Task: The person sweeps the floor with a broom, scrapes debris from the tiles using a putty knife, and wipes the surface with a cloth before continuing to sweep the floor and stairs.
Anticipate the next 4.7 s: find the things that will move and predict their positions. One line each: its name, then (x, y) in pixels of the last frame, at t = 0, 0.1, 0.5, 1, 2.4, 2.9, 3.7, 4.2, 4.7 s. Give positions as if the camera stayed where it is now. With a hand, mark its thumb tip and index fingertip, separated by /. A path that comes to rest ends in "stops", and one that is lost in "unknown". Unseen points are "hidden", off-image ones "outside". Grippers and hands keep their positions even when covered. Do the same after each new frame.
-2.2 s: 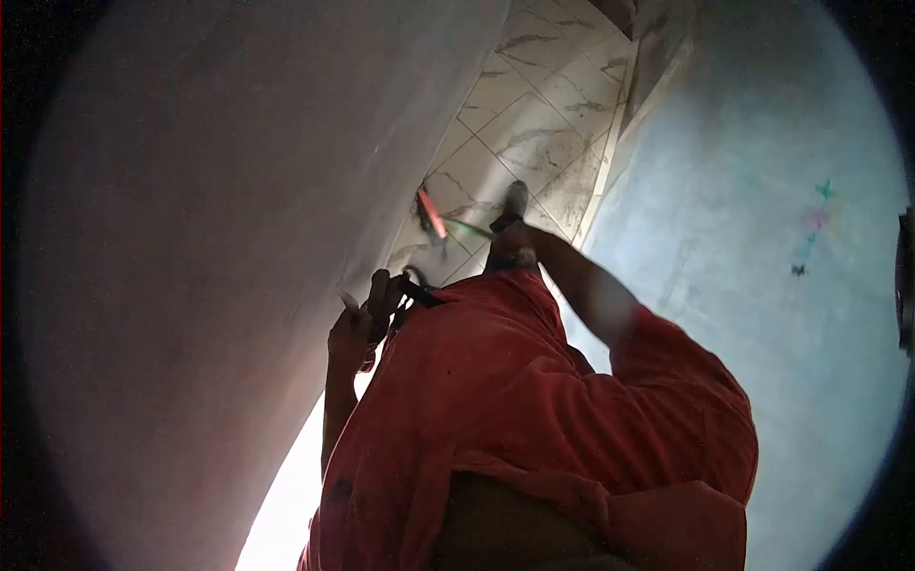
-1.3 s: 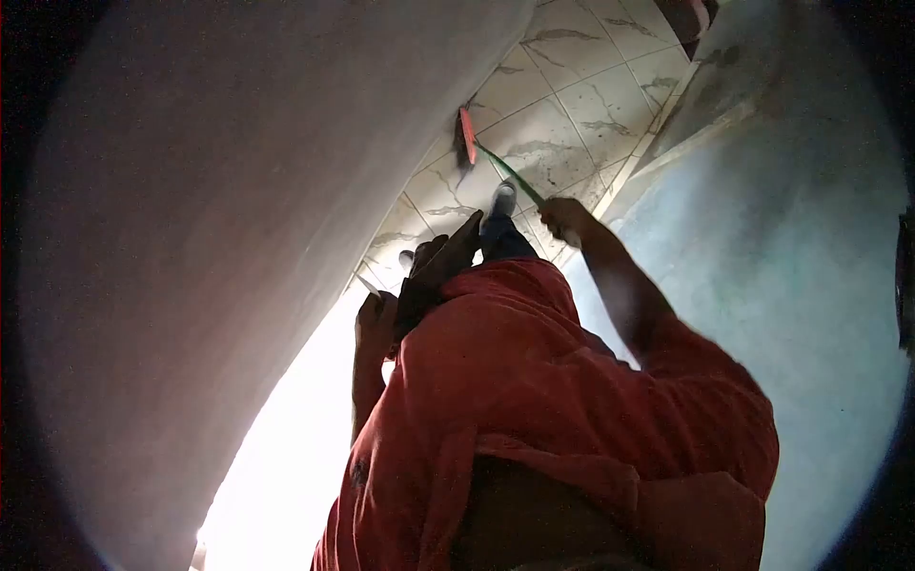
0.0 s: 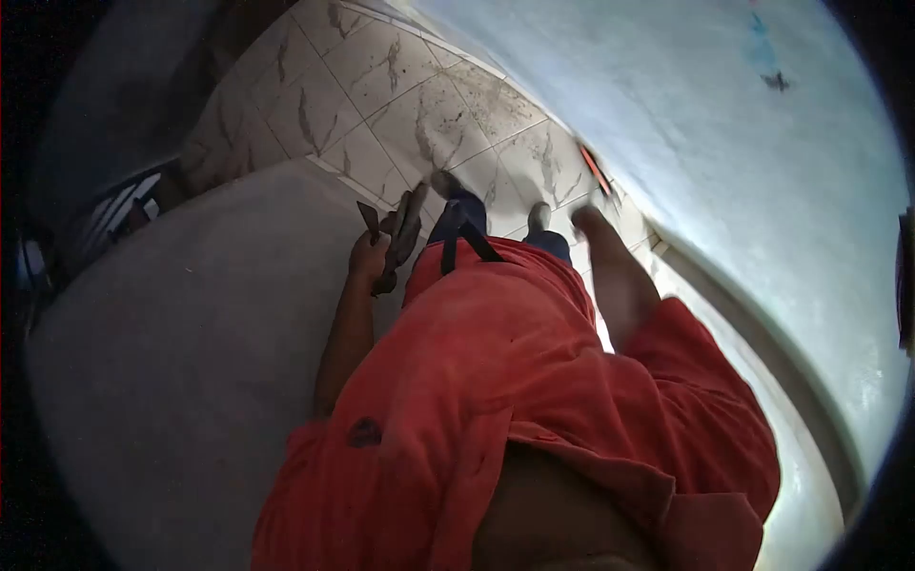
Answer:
broom with green handle and orange head: (595, 174) (569, 153) (486, 97) (630, 212) (544, 161) (431, 82) (321, 3) (392, 27) (312, 28)
putty knife with wooden handle: (372, 226) (371, 225) (400, 244) (387, 181) (239, 80) (257, 73) (217, 102) (227, 137) (278, 493)
dark gray cloth: (402, 236) (409, 239) (443, 249) (414, 191) (284, 104) (294, 98) (260, 111) (267, 126) (281, 317)
left hand: (385, 234)/(381, 233) (389, 240)/(383, 240) (420, 256)/(416, 254) (403, 194)/(397, 194) (243, 95)/(243, 95) (263, 88)/(263, 91) (223, 113)/(222, 115) (240, 139)/(243, 147) (259, 471)/(267, 480)
right hand: (567, 222)/(568, 223) (515, 185)/(518, 185) (534, 183)/(536, 172) (611, 256)/(614, 265) (499, 184)/(499, 185) (436, 200)/(436, 204) (326, 47)/(328, 54) (404, 78)/(406, 77) (384, 47)/(388, 51)

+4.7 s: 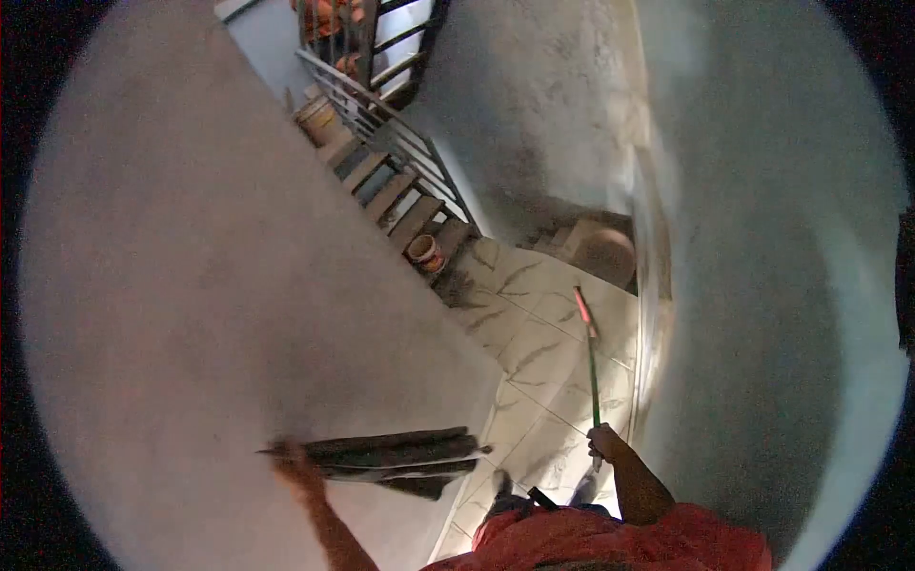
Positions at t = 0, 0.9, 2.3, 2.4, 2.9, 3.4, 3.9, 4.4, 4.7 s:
broom with green handle and orange head: (593, 371) (539, 449) (545, 329) (522, 312) (527, 273) (572, 276) (564, 245) (611, 274) (606, 299)
dark gray cloth: (393, 458) (335, 487) (341, 448) (340, 424) (434, 333) hidden hidden hidden hidden
left hand: (291, 444)/(281, 442) (196, 459)/(197, 446) (229, 407)/(226, 400) (226, 375)/(223, 371) (263, 253)/(258, 249) unknown
right hand: (590, 432)/(589, 435) (576, 444)/(583, 443) (567, 363)/(568, 366) (552, 335)/(553, 337) (562, 285)/(566, 289) (607, 288)/(612, 291) (584, 259)/(587, 266) (632, 309)/(631, 314) (622, 329)/(621, 337)

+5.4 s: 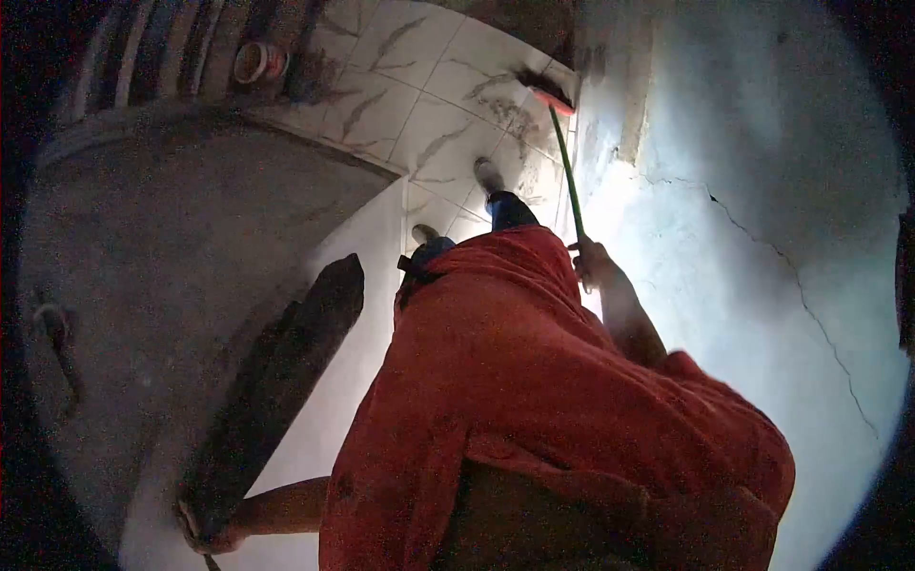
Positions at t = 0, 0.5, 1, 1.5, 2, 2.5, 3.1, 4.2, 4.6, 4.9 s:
broom with green handle and orange head: (563, 157) (555, 180) (514, 155) (537, 190) (535, 203) (514, 189) (477, 103) outside outside (449, 66)
right hand: (579, 244)/(569, 250) (550, 249)/(543, 249) (492, 213)/(479, 209) (475, 236)/(459, 237) (479, 233)/(465, 231) (455, 217)/(444, 209) (404, 89)/(403, 92) outside outside (343, 92)/(341, 96)

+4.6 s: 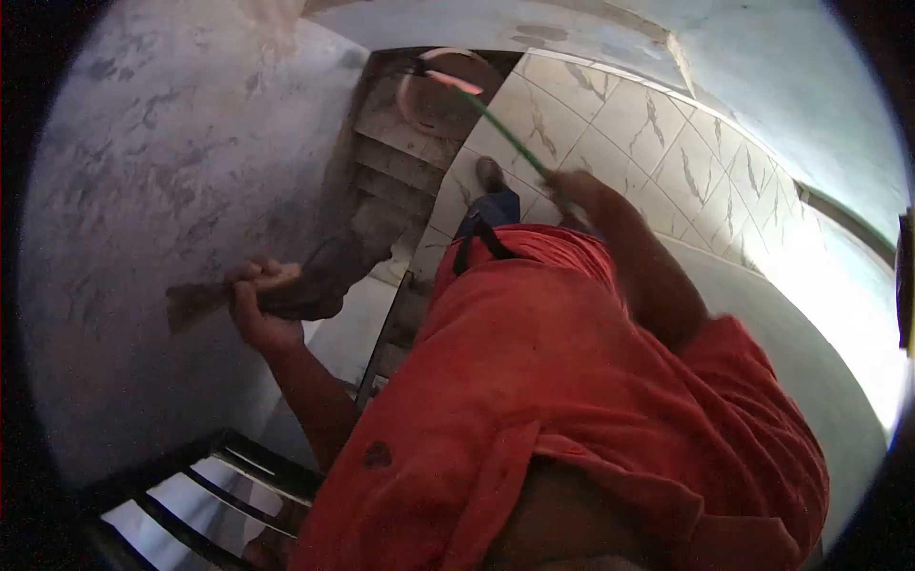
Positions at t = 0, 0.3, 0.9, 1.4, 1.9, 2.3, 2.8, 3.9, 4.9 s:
broom with green handle and orange head: (500, 127) (626, 171) (477, 129) (547, 179) (709, 183) (548, 129) (701, 174) (674, 299) (591, 476)
putty knife with wooden handle: (217, 295) (226, 298) (224, 314) (233, 285) (236, 272) (280, 298) (325, 254) hidden hidden
dark gray cloth: (340, 267) (348, 234) (357, 274) (389, 241) (417, 219) (460, 264) (525, 198) (756, 407) hidden
left hand: (241, 285)/(252, 269) (243, 291)/(257, 274) (246, 305)/(258, 288) (258, 278)/(276, 260) (262, 272)/(281, 257) (314, 288)/(325, 266) (361, 258)/(375, 234) (836, 427)/(817, 395) unknown
right hand: (547, 179)/(552, 195) (635, 262)/(637, 264) (542, 204)/(546, 208) (564, 243)/(563, 237) (686, 232)/(688, 233) (591, 206)/(592, 192) (664, 209)/(663, 216) (625, 319)/(624, 319) (488, 532)/(493, 527)

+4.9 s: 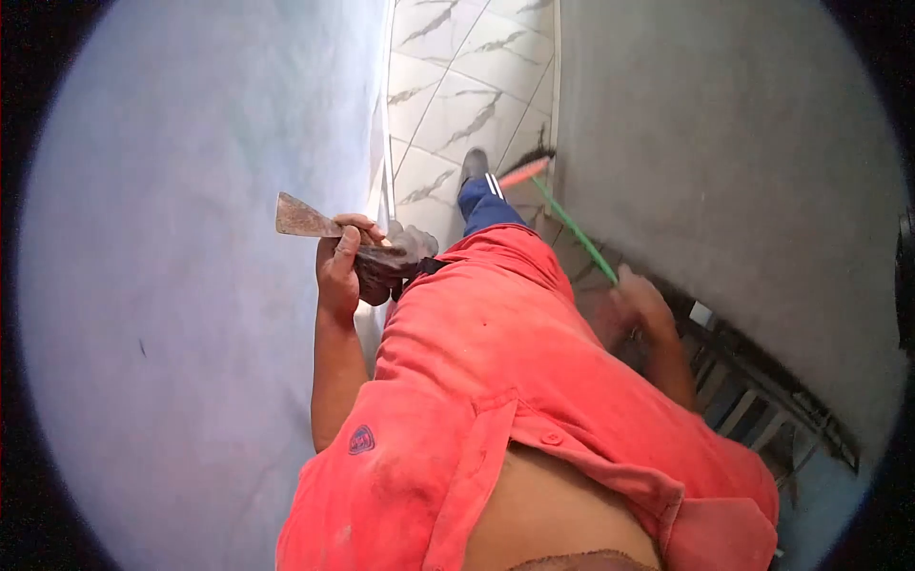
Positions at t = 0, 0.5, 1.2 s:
broom with green handle and orange head: (563, 217) (570, 132) hidden
putty knife with wooden handle: (320, 224) (320, 231) (312, 314)
dark gray cloth: (395, 260) (437, 234) (384, 377)
left hand: (349, 222)/(367, 220) (364, 241)/(382, 244) (360, 330)/(380, 328)
right hand: (621, 288)/(627, 280) (577, 213)/(583, 206) (512, 503)/(516, 493)

